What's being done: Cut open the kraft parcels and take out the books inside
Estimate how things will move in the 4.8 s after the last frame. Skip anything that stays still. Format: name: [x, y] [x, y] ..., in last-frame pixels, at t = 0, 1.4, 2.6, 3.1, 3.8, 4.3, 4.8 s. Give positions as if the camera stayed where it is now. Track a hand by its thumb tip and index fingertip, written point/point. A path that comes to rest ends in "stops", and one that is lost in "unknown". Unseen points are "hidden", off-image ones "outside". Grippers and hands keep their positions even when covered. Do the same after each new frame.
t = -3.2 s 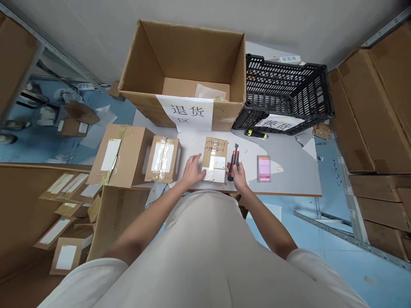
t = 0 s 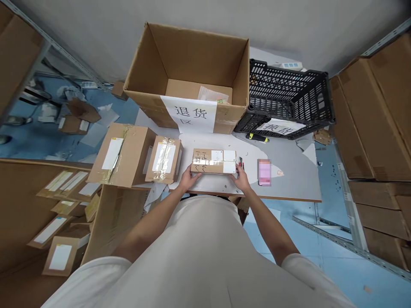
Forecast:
small kraft parcel with handwriting: [214, 162] [216, 160] [215, 162] [216, 168] [206, 169] stops
white foam wrapping sheet: hidden [215, 159] [209, 161] [219, 157] [197, 155] [183, 149] [174, 146]
left hand: [201, 174]/[195, 164] [209, 178]/[207, 177] [209, 176]/[197, 154] [210, 178]/[194, 153] [180, 152]/[187, 149] unknown
right hand: [231, 176]/[234, 163] [224, 171]/[221, 159] [219, 157]/[216, 154] [231, 155]/[228, 151] [227, 154]/[230, 146] unknown

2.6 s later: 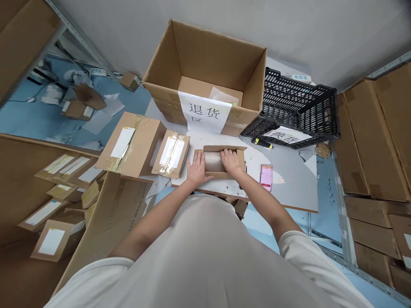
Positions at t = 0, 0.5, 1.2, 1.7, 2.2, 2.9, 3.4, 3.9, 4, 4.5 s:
white foam wrapping sheet: [215, 161] [227, 157] [210, 152] [194, 146] [183, 141] [175, 141] [168, 140] stops
yellow book with green title panel: hidden hidden [214, 156] [216, 157] [217, 158] [211, 141] [201, 152] [206, 156] [207, 158] [208, 153]
left hand: [214, 175]/[205, 153] [215, 177]/[202, 150] [196, 147]/[201, 145] unknown
right hand: [225, 157]/[222, 154] [239, 156]/[237, 152] [240, 154]/[243, 148] unknown

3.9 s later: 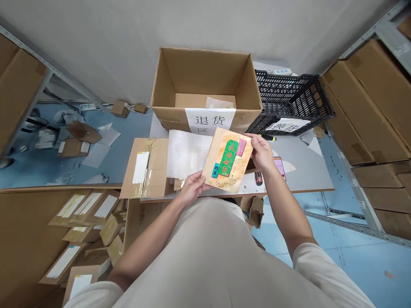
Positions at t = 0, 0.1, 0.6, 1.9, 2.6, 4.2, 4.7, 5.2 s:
small kraft parcel with handwriting: [249, 167] [249, 167] [249, 167] [249, 167] [249, 167] [250, 159] [312, 261] [310, 280]
white foam wrapping sheet: [187, 154] [187, 154] [187, 154] [187, 154] [199, 156] [210, 154] [261, 191] [304, 222]
yellow book with green title panel: [227, 160] [229, 161] [231, 157] [227, 147] [230, 90] hidden hidden hidden
left hand: [207, 178]/[211, 173] [208, 178]/[213, 173] [206, 170]/[218, 165] [212, 173]/[212, 169] [203, 177]/[195, 165] [227, 180]/[223, 173] unknown
right hand: [253, 137]/[244, 136] [258, 136]/[245, 135] [246, 135]/[247, 133] [245, 123]/[239, 124] [252, 88]/[252, 88] [272, 177]/[269, 169] [322, 303]/outside outside

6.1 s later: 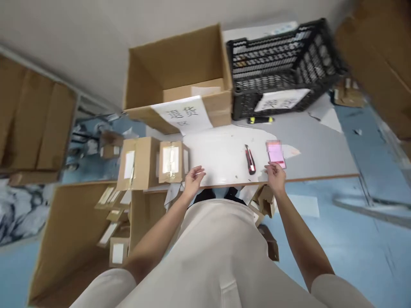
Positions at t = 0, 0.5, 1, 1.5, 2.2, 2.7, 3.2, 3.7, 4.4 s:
small taped kraft parcel with white labels: [173, 162] [170, 162] [189, 159] [213, 158] [212, 158] [211, 161] stops
left hand: [204, 173]/[201, 169] [155, 178]/[168, 173] [175, 171]/[177, 164] [198, 166]/[193, 156] [195, 171]/[197, 169] [192, 164]/[195, 163] [195, 178]/[196, 170] [189, 166]/[192, 168] [194, 175]/[196, 171]
right hand: [266, 166]/[266, 163] [171, 145]/[173, 142] [207, 152]/[210, 147] [229, 169]/[233, 159] [229, 167]/[230, 163] [229, 160]/[229, 161] [229, 176]/[229, 164] [226, 161]/[228, 164] [228, 172]/[228, 167]

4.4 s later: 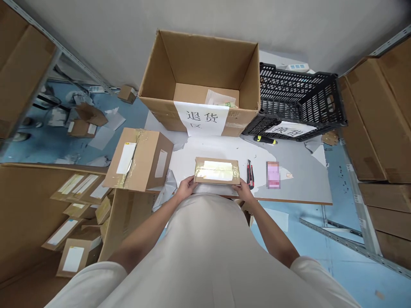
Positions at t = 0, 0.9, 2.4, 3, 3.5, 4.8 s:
red and black utility knife: [250, 175] [250, 175] [256, 159] [213, 169] [217, 170] [250, 180]
left hand: [200, 183]/[199, 177] [201, 187]/[201, 177] [208, 185]/[216, 179] [207, 182]/[214, 178] [206, 181]/[214, 178] [218, 183]/[218, 158]
right hand: [233, 185]/[232, 179] [233, 188]/[234, 176] [251, 162]/[255, 154] [221, 174]/[210, 166] [229, 173]/[216, 168] [254, 190]/[254, 179]

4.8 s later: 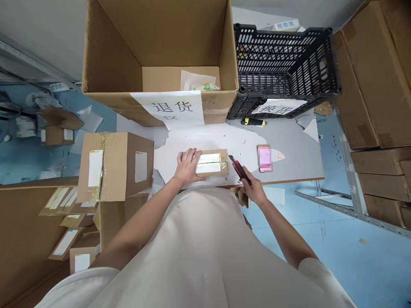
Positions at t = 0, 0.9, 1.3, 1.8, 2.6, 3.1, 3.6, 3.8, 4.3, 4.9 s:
red and black utility knife: [240, 169] [243, 188] [226, 165] [225, 157] [238, 163] [234, 169] [235, 171] [235, 176] [248, 176] [229, 162]
small taped kraft parcel with white labels: [209, 163] [209, 162] [206, 158] [200, 160] [202, 156] [204, 159] [204, 160] stops
left hand: [205, 178]/[201, 152] [206, 174]/[201, 150] [192, 157]/[193, 147] [193, 164]/[180, 147] [193, 172]/[193, 148] [200, 174]/[198, 145] [199, 174]/[197, 147] [199, 174]/[197, 146] [199, 176]/[192, 146] [183, 169]/[182, 163]
right hand: [243, 180]/[243, 168] [248, 194]/[245, 182] [226, 167]/[227, 164] [224, 162]/[226, 160] [238, 168]/[240, 159] [236, 177]/[238, 164] [237, 182]/[235, 168] [239, 186]/[235, 172] [248, 184]/[246, 176] [228, 166]/[228, 162]

